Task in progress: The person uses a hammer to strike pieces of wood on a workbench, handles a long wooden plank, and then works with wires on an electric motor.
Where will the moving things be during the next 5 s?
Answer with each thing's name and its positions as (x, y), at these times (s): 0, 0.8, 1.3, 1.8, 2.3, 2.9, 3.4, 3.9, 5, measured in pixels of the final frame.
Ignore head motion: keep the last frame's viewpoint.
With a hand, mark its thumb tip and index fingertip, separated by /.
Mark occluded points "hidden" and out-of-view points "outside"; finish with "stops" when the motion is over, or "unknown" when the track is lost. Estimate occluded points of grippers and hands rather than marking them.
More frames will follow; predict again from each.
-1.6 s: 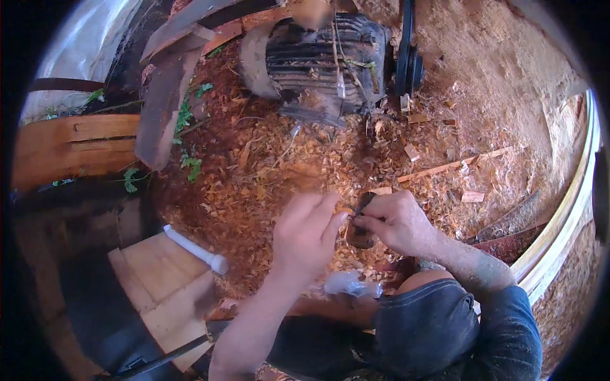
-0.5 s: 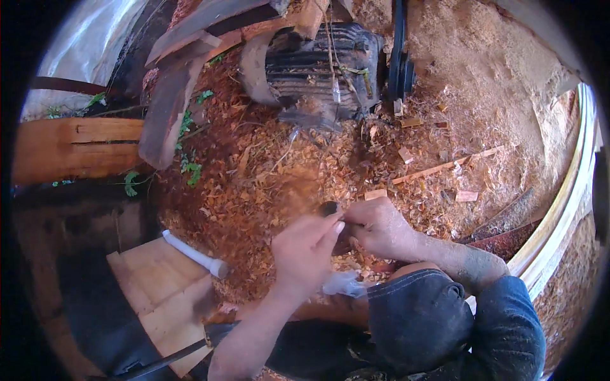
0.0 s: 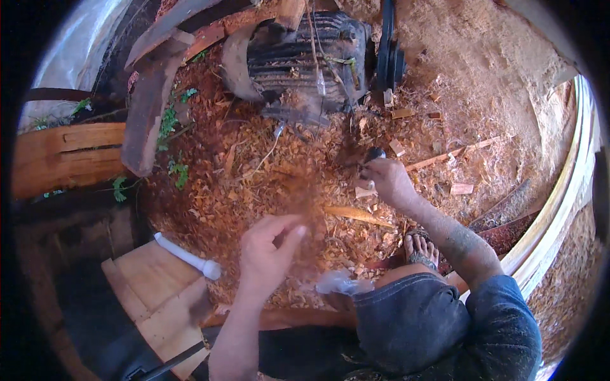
black capacitor with wire leads: (373, 160) (316, 209) (320, 210) (342, 165) (344, 158) (363, 154) (356, 156) (359, 152) (363, 150)
left hand: (301, 233)/(296, 219) (282, 202)/(273, 183) (276, 202)/(282, 201) (306, 187)/(294, 179) (331, 194)/(327, 190) (347, 117)/(340, 114) (347, 111)/(339, 112) (353, 110)/(345, 113) (358, 110)/(351, 113)
right hand: (366, 180)/(367, 177) (365, 202)/(365, 213) (351, 213)/(354, 221) (362, 161)/(365, 168) (360, 149)/(365, 149) (367, 153)/(368, 154) (359, 155)/(362, 154) (357, 148)/(362, 153) (361, 150)/(365, 151)

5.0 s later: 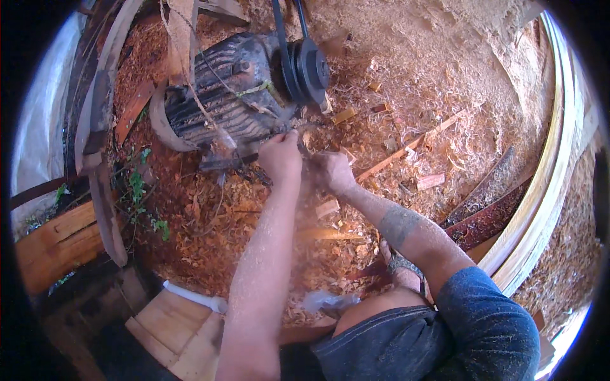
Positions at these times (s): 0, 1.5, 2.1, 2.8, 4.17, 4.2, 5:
black capacitor with wire leads: (313, 169) (293, 175) (293, 170) (277, 181) (280, 186) (280, 186) hidden
left hand: (292, 131)/(287, 135) (273, 226)/(275, 227) (264, 324)/(263, 322) (268, 330)/(266, 323) (273, 332)/(269, 323) (274, 333)/(270, 323) outside
right hand: (312, 167)/(317, 166) (323, 181)/(327, 178) (284, 190)/(291, 189) (283, 184)/(291, 183) (338, 241)/(340, 237) (344, 243)/(347, 239) unknown

